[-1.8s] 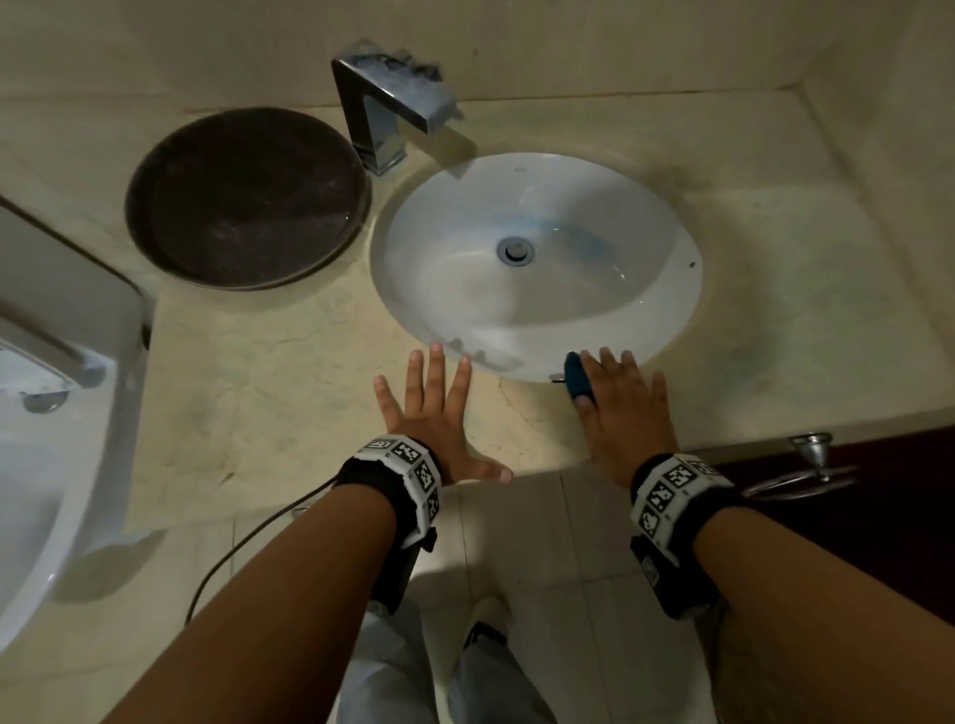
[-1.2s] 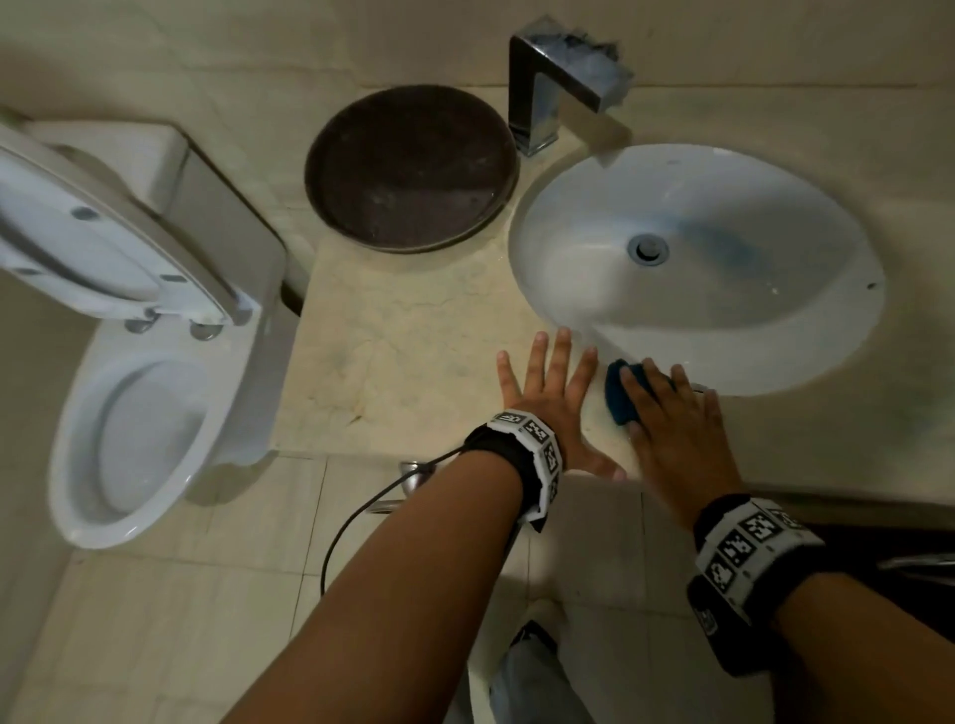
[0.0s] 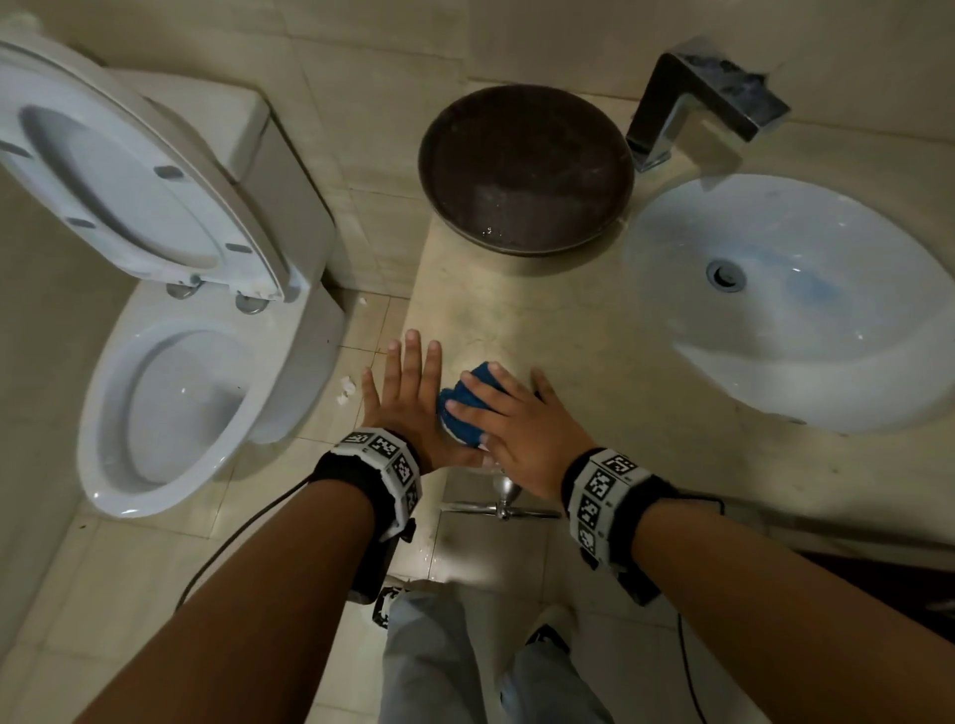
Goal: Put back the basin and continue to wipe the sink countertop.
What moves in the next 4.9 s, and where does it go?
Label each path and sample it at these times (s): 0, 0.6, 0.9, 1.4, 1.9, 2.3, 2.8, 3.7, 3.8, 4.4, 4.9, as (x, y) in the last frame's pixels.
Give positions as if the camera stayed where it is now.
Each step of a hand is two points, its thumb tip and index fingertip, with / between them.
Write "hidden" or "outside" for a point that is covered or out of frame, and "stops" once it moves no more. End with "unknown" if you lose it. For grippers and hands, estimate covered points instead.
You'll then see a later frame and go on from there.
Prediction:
blue rag: (470, 405) (600, 375) (677, 392) (777, 429) (779, 426) (804, 431) (874, 441) outside outside outside outside
left hand: (498, 457)/(431, 340) (553, 459)/(499, 333) (662, 469)/(621, 344) (732, 484)/(681, 362) (733, 485)/(683, 360) (734, 482)/(685, 361) (870, 510)/(814, 382) (935, 524)/(860, 401) (934, 521)/(861, 397) outside/(917, 409) (941, 519)/(868, 395)
right hand: (483, 433)/(451, 393) (602, 403)/(590, 352) (674, 420)/(671, 368) (786, 461)/(767, 405) (789, 433)/(788, 388) (808, 456)/(790, 406) (877, 467)/(844, 416) outside outside outside outside

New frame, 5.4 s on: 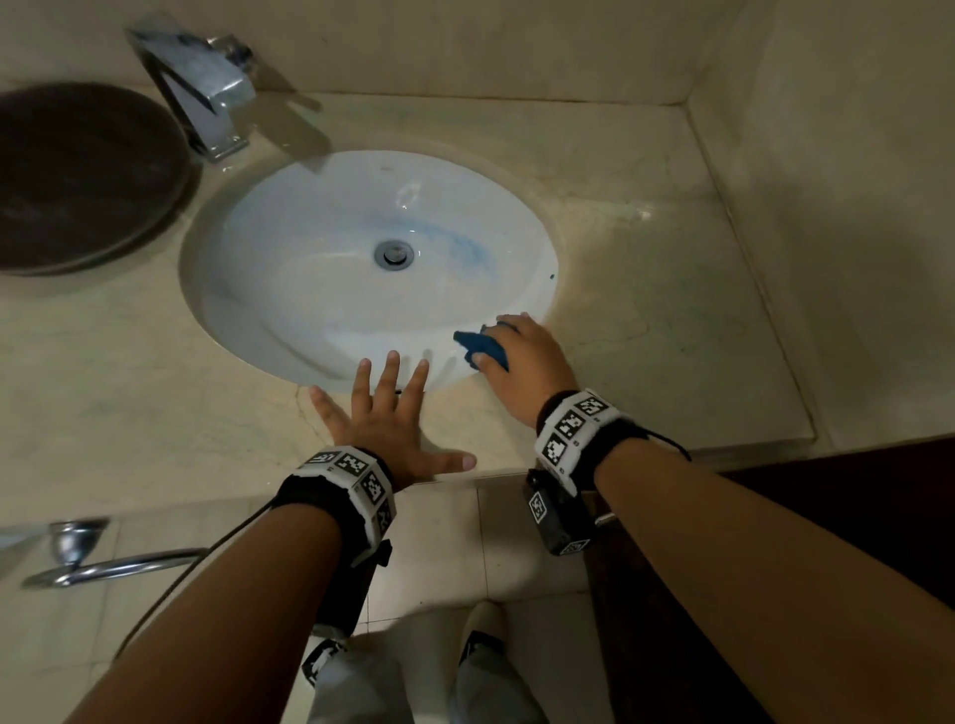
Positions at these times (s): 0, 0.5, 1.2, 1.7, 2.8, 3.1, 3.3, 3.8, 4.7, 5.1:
blue rag: (483, 348) (615, 398) (556, 392) (570, 388) (602, 370) (682, 360) (681, 329) (663, 286) (683, 306) (660, 274)
left hand: (477, 454)/(422, 360) (477, 456)/(423, 361) (477, 457)/(423, 360) (477, 457)/(423, 361) (529, 439)/(479, 334) (590, 452)/(554, 333) (595, 452)/(554, 332) (591, 450)/(556, 333) (592, 452)/(560, 331) (594, 417)/(564, 323)
right hand: (481, 349)/(487, 330) (595, 422)/(597, 382) (549, 417)/(544, 375) (553, 416)/(556, 370) (591, 407)/(583, 372) (679, 372)/(674, 343) (671, 343)/(678, 317) (657, 300)/(649, 273) (665, 328)/(662, 290) (659, 288)/(654, 262)

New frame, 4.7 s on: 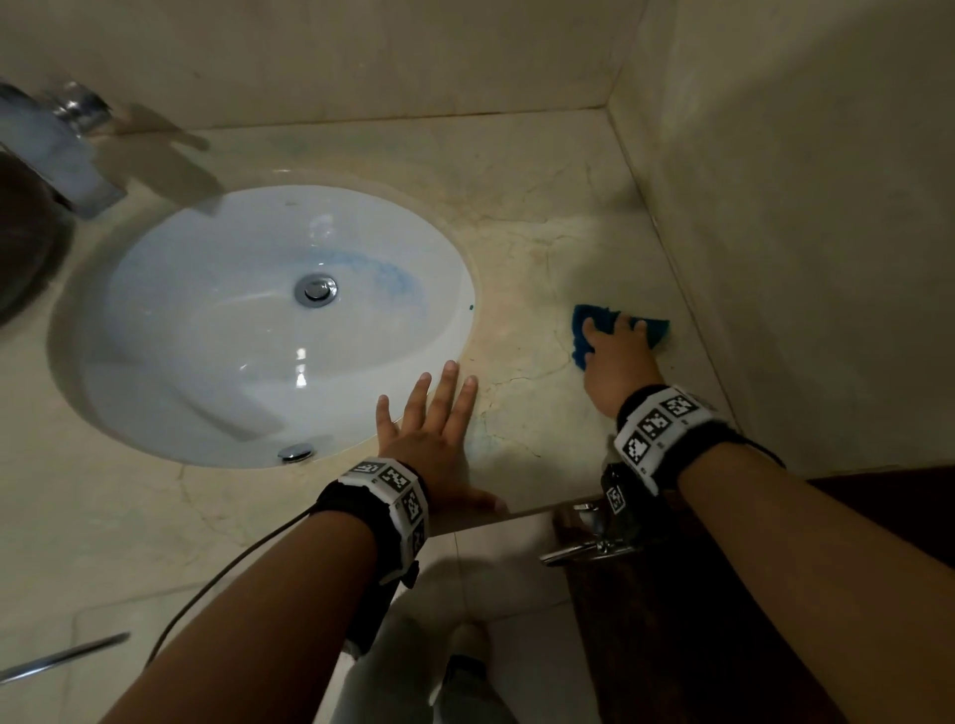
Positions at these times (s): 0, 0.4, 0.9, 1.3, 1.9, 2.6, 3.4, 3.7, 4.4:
blue rag: (609, 330) (581, 298) (577, 258) (531, 223) (491, 226) (583, 213) (496, 160) (451, 146) (352, 141)
left hand: (510, 505)/(472, 374) (511, 466)/(478, 364) (538, 433)/(513, 327) (538, 434)/(513, 328) (535, 431)/(514, 325) (528, 279)/(510, 216) (324, 178)/(288, 126) (290, 185)/(270, 141) (238, 169)/(224, 133)
right hand: (592, 355)/(588, 313) (581, 313)/(576, 284) (580, 306)/(572, 270) (540, 260)/(525, 214) (513, 233)/(490, 221) (581, 248)/(580, 197) (485, 181)/(489, 150) (443, 164)/(445, 133) (345, 163)/(339, 128)

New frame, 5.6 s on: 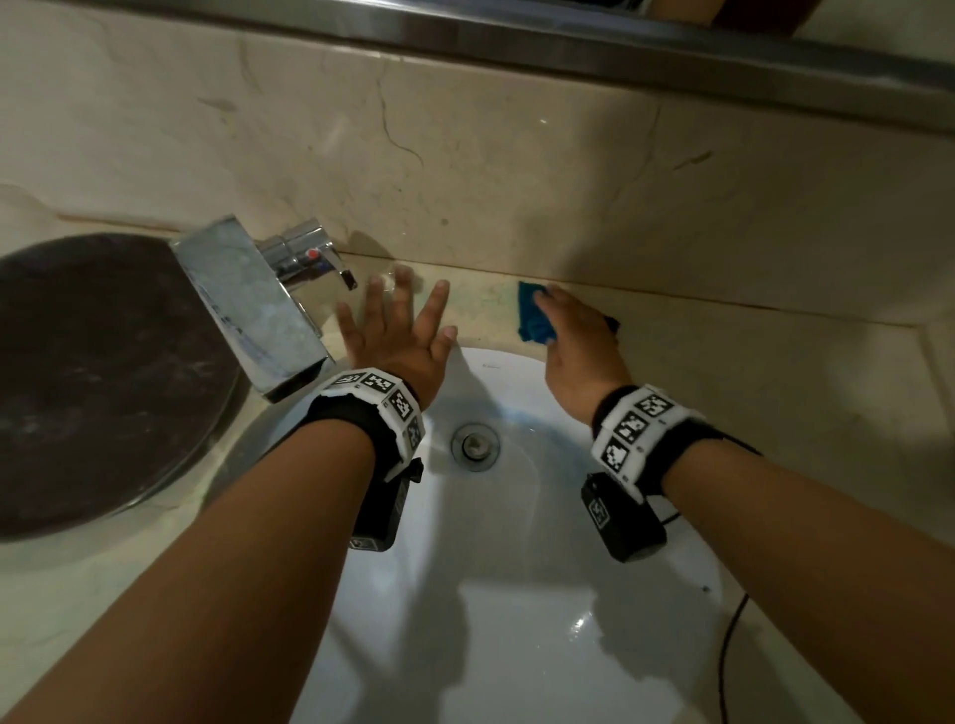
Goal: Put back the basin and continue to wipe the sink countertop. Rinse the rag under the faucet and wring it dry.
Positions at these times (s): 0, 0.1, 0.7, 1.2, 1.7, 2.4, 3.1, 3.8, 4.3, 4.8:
blue rag: (543, 312) (508, 305) (617, 326) (587, 404) (529, 572) (274, 625) (340, 573) (322, 506) (310, 520) (296, 479)
left hand: (448, 326)/(436, 276) (448, 324)/(438, 276) (449, 325)/(437, 277) (467, 399)/(459, 333) (486, 563)/(481, 494) (82, 589)/(58, 626) (291, 602)/(297, 448) (262, 502)/(239, 509) (253, 515)/(254, 497) (279, 438)/(271, 434)
right hand: (554, 339)/(540, 287) (518, 331)/(499, 278) (638, 355)/(613, 307) (611, 427)/(570, 405) (548, 577)/(518, 589) (432, 533)/(426, 562) (375, 472)/(323, 500) (363, 455)/(324, 444) (333, 456)/(333, 420) (350, 286)/(338, 289)

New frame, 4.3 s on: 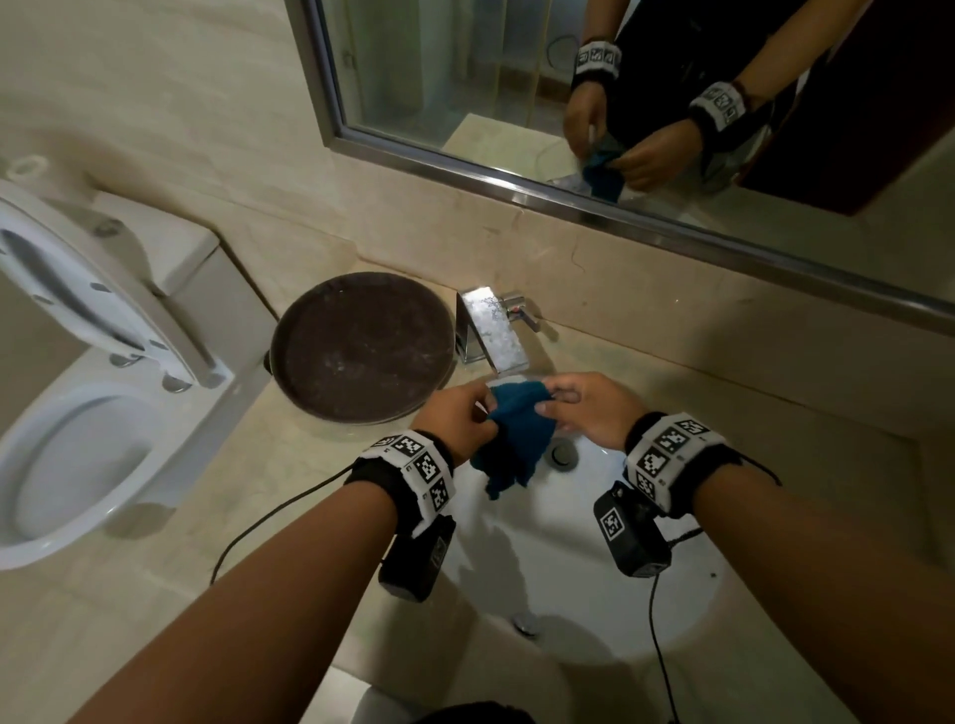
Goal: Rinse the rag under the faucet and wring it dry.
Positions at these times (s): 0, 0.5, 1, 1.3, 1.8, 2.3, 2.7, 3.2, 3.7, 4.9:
blue rag: (515, 433) (491, 422) (512, 411) (505, 412) (497, 414) (509, 405) (513, 406) (515, 404) (505, 407) (501, 405)
left hand: (492, 423)/(495, 415) (487, 399)/(484, 396) (498, 391)/(503, 378) (495, 391)/(504, 379) (491, 389)/(493, 390) (494, 388)/(494, 383) (500, 388)/(496, 383) (495, 387)/(496, 379) (489, 384)/(492, 380) (484, 385)/(485, 379)
right hand: (535, 404)/(529, 392) (541, 330)/(528, 330) (541, 323)/(531, 326) (551, 327)/(536, 321) (511, 392)/(505, 379) (518, 380)/(516, 366) stops

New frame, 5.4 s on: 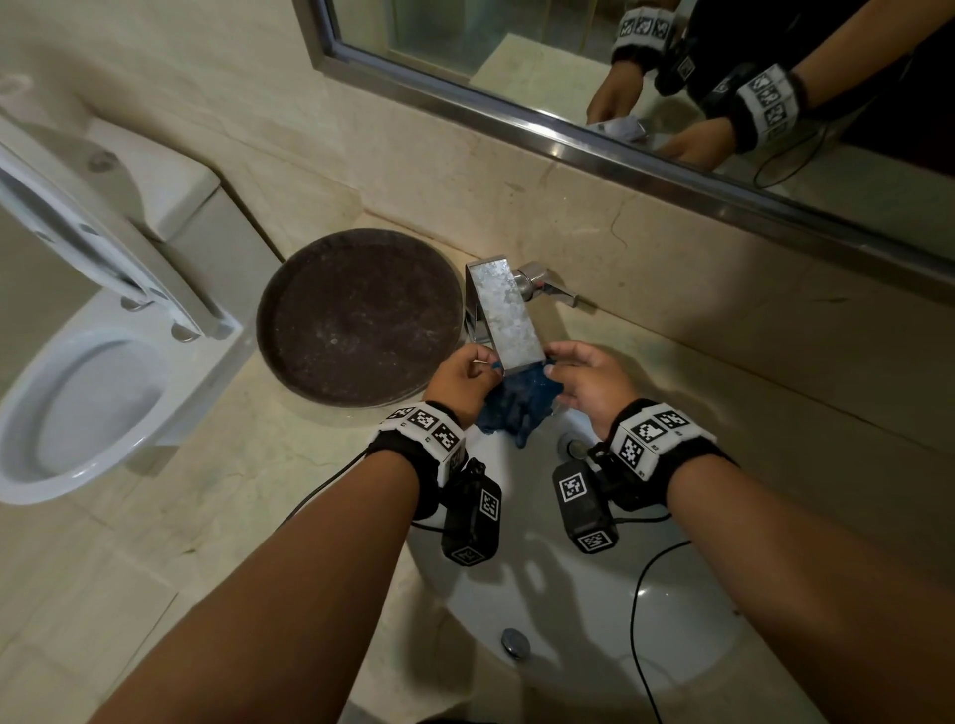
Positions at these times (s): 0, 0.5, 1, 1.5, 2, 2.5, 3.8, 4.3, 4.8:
blue rag: (518, 403) (525, 403) (520, 402) (508, 402) (503, 404) (506, 402) (532, 397) stops
left hand: (492, 375)/(496, 369) (496, 374)/(504, 370) (492, 374)/(498, 370) (488, 370)/(491, 369) (484, 369)/(485, 367) (486, 369)/(489, 367) (505, 373)/(514, 359) stops
right hand: (545, 369)/(542, 350) (550, 369)/(545, 348) (546, 369)/(544, 349) (540, 372)/(538, 354) (535, 374)/(533, 356) (538, 374)/(535, 353) (564, 368)/(558, 350) stops

